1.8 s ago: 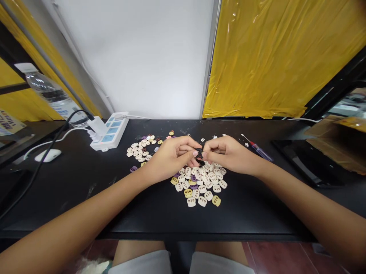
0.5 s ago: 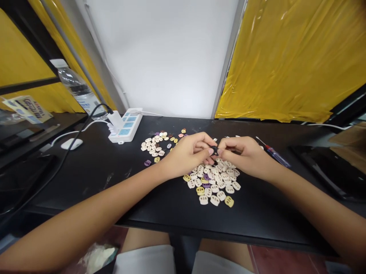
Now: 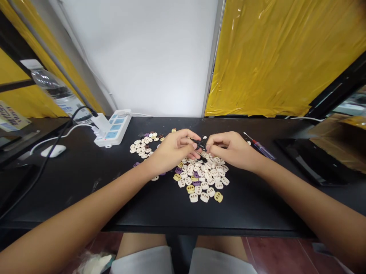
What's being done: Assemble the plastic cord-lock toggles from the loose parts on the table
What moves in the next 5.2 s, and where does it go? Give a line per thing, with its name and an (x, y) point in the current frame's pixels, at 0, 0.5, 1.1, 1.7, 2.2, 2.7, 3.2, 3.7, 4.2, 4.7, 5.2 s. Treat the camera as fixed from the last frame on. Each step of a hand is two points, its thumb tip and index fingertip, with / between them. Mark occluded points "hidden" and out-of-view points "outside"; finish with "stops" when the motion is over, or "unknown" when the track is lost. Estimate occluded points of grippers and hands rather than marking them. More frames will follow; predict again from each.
black plastic toggle: (200, 146) (199, 142) (199, 142) (204, 145) (207, 145) (202, 141) stops
left hand: (199, 147)/(200, 141) (202, 143)/(201, 141) (202, 141)/(202, 137) (205, 145)/(205, 143) (211, 144)/(206, 144) (209, 141)/(197, 139) (209, 142)/(196, 140) (212, 141)/(199, 138) (208, 145)/(201, 139) stops
right hand: (211, 150)/(212, 156) (206, 148)/(204, 148) (207, 145)/(214, 145) (214, 145)/(209, 151) (218, 140)/(207, 148) (203, 142)/(204, 135) (204, 143)/(205, 135) (205, 140)/(205, 138) (199, 146)/(203, 145) (200, 148)/(206, 148) (203, 144)/(207, 146)

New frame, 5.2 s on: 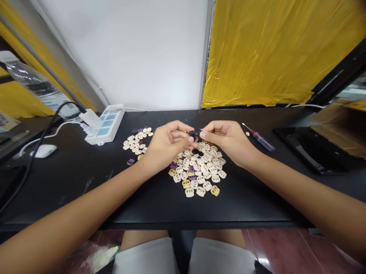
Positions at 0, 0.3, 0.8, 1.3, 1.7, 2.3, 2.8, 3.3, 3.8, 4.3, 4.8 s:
black plastic toggle: (194, 135) (195, 135) (194, 140) (195, 142) (193, 141) (189, 135) (188, 138) (183, 132) (177, 135) (179, 130) (195, 134)
left hand: (200, 139)/(193, 133) (203, 141)/(194, 133) (201, 147)/(195, 138) (200, 147)/(196, 140) (196, 145)/(194, 138) (192, 140)/(192, 133) (194, 144)/(193, 139) (187, 137)/(187, 134) (182, 139)/(180, 136) (182, 127)/(181, 127) (195, 137)/(191, 130)
right hand: (196, 137)/(201, 139) (195, 140)/(201, 140) (191, 147)/(201, 146) (194, 150)/(201, 146) (195, 149)/(200, 146) (210, 115)/(211, 123) (230, 128)/(235, 133) (248, 139)/(245, 140) (244, 145)/(246, 145) (238, 142)/(236, 137) (195, 135)/(200, 129)

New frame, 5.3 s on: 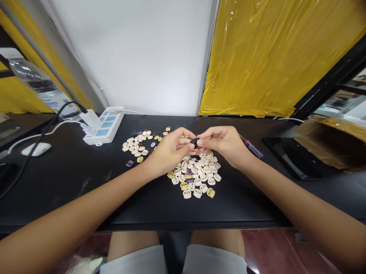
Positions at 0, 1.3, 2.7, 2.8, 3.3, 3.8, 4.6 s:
left hand: (196, 146)/(195, 139) (188, 146)/(188, 138) (186, 142)/(189, 138) (187, 143)/(189, 139) (187, 144)/(189, 140) (188, 146)/(188, 139) (193, 148)/(191, 145)
right hand: (193, 147)/(197, 141) (191, 146)/(194, 141) (194, 145)/(194, 136) (193, 146)/(193, 138) (192, 147)/(195, 140) (192, 149)/(196, 140) (191, 157)/(194, 146)

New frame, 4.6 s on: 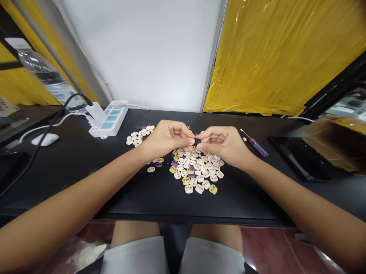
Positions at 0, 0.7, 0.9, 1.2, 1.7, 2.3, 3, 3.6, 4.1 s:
black plastic toggle: (197, 142) (198, 136) (196, 136) (196, 137) (198, 139) (190, 146) stops
left hand: (197, 143)/(195, 141) (198, 136)/(196, 133) (197, 138)/(198, 132) (196, 138)/(197, 135) (200, 145)/(198, 138) (191, 137)/(193, 137) (174, 121)/(175, 123) (153, 131)/(158, 127) (157, 134)/(162, 132)
right hand: (194, 152)/(197, 141) (196, 143)/(196, 133) (196, 144)/(197, 134) (196, 136)/(198, 143) (193, 138)/(201, 145) (226, 136)/(230, 138) (236, 142)/(230, 141) (226, 141)/(225, 140) (227, 142)/(224, 141)

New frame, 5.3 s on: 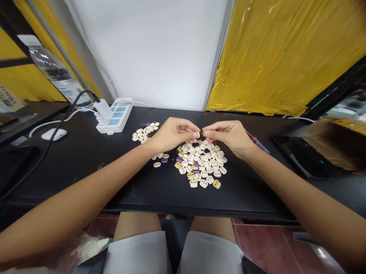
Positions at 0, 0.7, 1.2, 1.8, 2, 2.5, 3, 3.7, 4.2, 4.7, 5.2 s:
yellow plastic toggle: (197, 135) (199, 137) (199, 140) (206, 138) (205, 139) (204, 145) hidden hidden hidden hidden hidden
left hand: (199, 136)/(200, 133) (201, 137)/(199, 135) (201, 141)/(199, 138) (208, 141)/(205, 137) (207, 143)/(205, 137) (202, 145)/(203, 146) (189, 127)/(190, 129) (185, 128)/(186, 131) (187, 132)/(189, 134) (187, 132)/(189, 133) (189, 134)/(191, 136)
right hand: (202, 135)/(203, 130) (199, 138)/(201, 133) (198, 140)/(203, 138) (208, 139)/(204, 135) (207, 141)/(204, 137) (236, 142)/(239, 142) (239, 144)/(240, 143) (228, 129)/(226, 128) (230, 136)/(227, 134) (232, 148)/(230, 146) (235, 147)/(233, 148)

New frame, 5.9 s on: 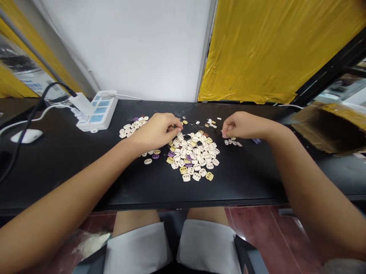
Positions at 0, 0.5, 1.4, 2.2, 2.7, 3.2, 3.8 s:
left hand: (180, 129)/(182, 131) (182, 130)/(184, 132) (198, 132)/(195, 133) (192, 124)/(190, 127) (197, 124)/(196, 126) stops
right hand: (229, 136)/(226, 138) (231, 138)/(228, 140) (192, 129)/(195, 131) (191, 132)/(193, 123) (190, 136)/(199, 126) stops

